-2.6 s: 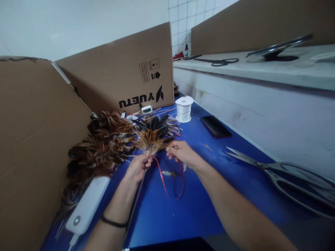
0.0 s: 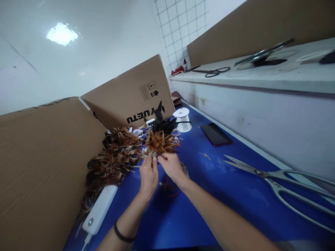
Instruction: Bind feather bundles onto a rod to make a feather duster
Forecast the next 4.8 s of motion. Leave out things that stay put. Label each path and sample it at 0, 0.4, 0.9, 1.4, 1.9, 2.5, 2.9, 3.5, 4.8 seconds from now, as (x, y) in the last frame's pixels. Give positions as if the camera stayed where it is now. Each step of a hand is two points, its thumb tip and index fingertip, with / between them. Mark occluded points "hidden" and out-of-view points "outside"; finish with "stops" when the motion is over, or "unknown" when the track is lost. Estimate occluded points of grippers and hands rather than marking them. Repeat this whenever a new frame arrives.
feather duster on a thin rod: (159, 142) (158, 141) (156, 146) (154, 151) (146, 150) (132, 150) (134, 151) (138, 152) (142, 151)
red binding string: (167, 188) (167, 187) (165, 187) (168, 191) (168, 189) (158, 180) (158, 180) (158, 180) (151, 181)
small brown feather tuft: hidden hidden hidden hidden hidden (165, 141) (165, 140) (145, 153) (149, 150)
left hand: (155, 158)/(157, 155) (155, 155)/(152, 154) (153, 160)/(153, 161) (153, 163)/(153, 165) (144, 162)/(145, 163) (134, 160)/(135, 161) (134, 160)/(137, 161) (139, 161)/(141, 163) (142, 163)/(144, 165)
right hand: (159, 157)/(160, 164) (159, 156)/(162, 164) (157, 162)/(155, 167) (156, 166)/(155, 170) (152, 167)/(151, 171) (171, 146)/(169, 145) (169, 143)/(168, 145) (143, 163)/(144, 163) (142, 163)/(147, 163)

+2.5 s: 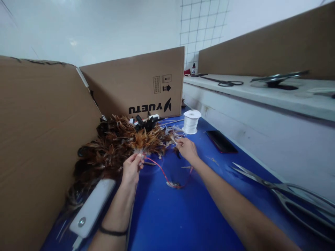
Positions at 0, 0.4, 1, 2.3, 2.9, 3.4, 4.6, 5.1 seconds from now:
feather duster on a thin rod: (141, 142) (142, 144) (148, 145) (152, 145) (152, 146) (149, 146) (152, 146) (153, 146)
small brown feather tuft: (173, 139) (172, 137) (157, 148) (161, 146) (160, 147) hidden hidden hidden
small brown feather tuft: hidden hidden hidden hidden hidden (174, 147) (161, 147) (160, 148)
left hand: (144, 154)/(143, 155) (143, 154)/(143, 156) (148, 156)/(148, 158) (153, 158)/(153, 161) (153, 159)/(152, 163) (150, 158)/(150, 158) (154, 158)/(153, 162) (155, 160)/(155, 162)
right hand: (179, 145)/(176, 144) (175, 142)/(174, 143) (154, 159)/(154, 160) (151, 159)/(155, 159) (151, 160)/(152, 161) (181, 149)/(174, 148) (157, 159)/(158, 155) (158, 159)/(155, 157)

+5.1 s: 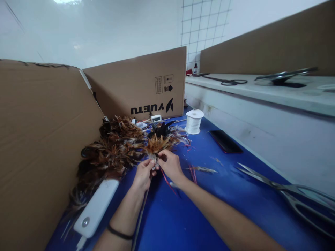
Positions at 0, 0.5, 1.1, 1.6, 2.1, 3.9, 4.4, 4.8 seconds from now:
feather duster on a thin rod: (156, 146) (156, 147) (156, 147) (156, 147) (156, 148) (162, 146) (167, 142) (169, 137)
red binding string: (167, 182) (167, 182) (167, 182) (170, 189) (177, 182) (201, 165) (216, 167) (230, 169)
left hand: (158, 160)/(158, 162) (156, 161)/(157, 162) (157, 161)/(157, 162) (157, 160)/(156, 162) (157, 159)/(156, 162) (157, 161)/(160, 156) (165, 158)/(164, 150) (165, 152)/(163, 147)
right hand: (160, 159)/(158, 157) (161, 160)/(158, 158) (161, 159)/(159, 158) (157, 161)/(161, 158) (161, 169)/(162, 164) (164, 160)/(164, 163) unknown

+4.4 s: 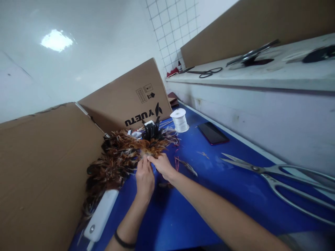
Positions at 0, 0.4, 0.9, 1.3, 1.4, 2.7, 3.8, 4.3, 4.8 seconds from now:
feather duster on a thin rod: (150, 148) (149, 144) (154, 140) (153, 139) (153, 139) (154, 140) stops
red binding string: (176, 165) (177, 164) (178, 162) (178, 161) (178, 160) stops
left hand: (149, 163)/(148, 156) (147, 158)/(147, 154) (148, 153)/(148, 152) (151, 149)/(151, 157) (149, 150)/(150, 159) (149, 153)/(154, 157) (151, 158)/(150, 159) (151, 157)/(151, 152) (150, 163)/(150, 154)

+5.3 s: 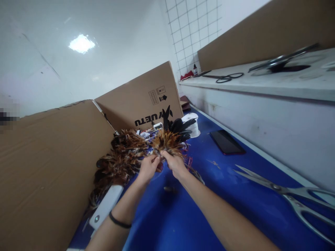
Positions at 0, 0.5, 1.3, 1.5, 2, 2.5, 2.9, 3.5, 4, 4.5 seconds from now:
red binding string: (189, 163) (188, 162) (188, 164) (187, 164) (188, 165) (186, 164) (187, 163) (184, 161) (188, 165) (182, 166)
left hand: (161, 157)/(163, 163) (158, 158)/(156, 165) (157, 159)/(160, 162) (157, 159)/(159, 160) (156, 165)/(156, 155) (158, 167)/(159, 156) (160, 159)/(163, 157) (158, 155)/(157, 163) (156, 159)/(159, 159) (157, 163)/(156, 156)
right hand: (163, 151)/(163, 157) (160, 159)/(164, 161) (161, 157)/(162, 161) (160, 158)/(160, 160) (161, 157)/(167, 160) (161, 154)/(165, 158) (163, 152)/(165, 155) (162, 161)/(165, 161) (157, 157)/(158, 156) unknown

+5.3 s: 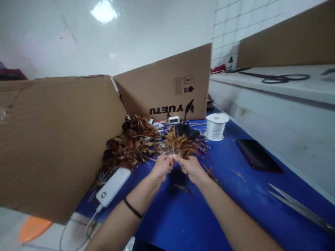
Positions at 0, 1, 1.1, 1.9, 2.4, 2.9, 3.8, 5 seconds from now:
feather duster on a thin rod: (177, 145) (156, 141) (152, 140) (151, 142) (153, 144) (156, 145) (156, 144) (159, 143)
red binding string: (209, 171) (155, 153) (153, 152) (155, 155) (155, 155) (155, 155) (147, 154) (155, 157)
small brown feather tuft: hidden (172, 150) (172, 150) (178, 150) (179, 144) (178, 151) (155, 145) (165, 144)
left hand: (174, 153)/(172, 163) (156, 149)/(157, 152) (153, 149)/(155, 150) (150, 151)/(150, 153) (153, 152)/(151, 156) (155, 153)/(153, 156) (157, 152)/(155, 159) (159, 152)/(159, 159)
right hand: (172, 155)/(180, 161) (167, 160)/(167, 164) (166, 161)/(166, 165) (183, 147)/(186, 150) (184, 149)/(187, 147) (188, 156)/(190, 155) (157, 151)/(160, 152) (156, 151)/(161, 154)

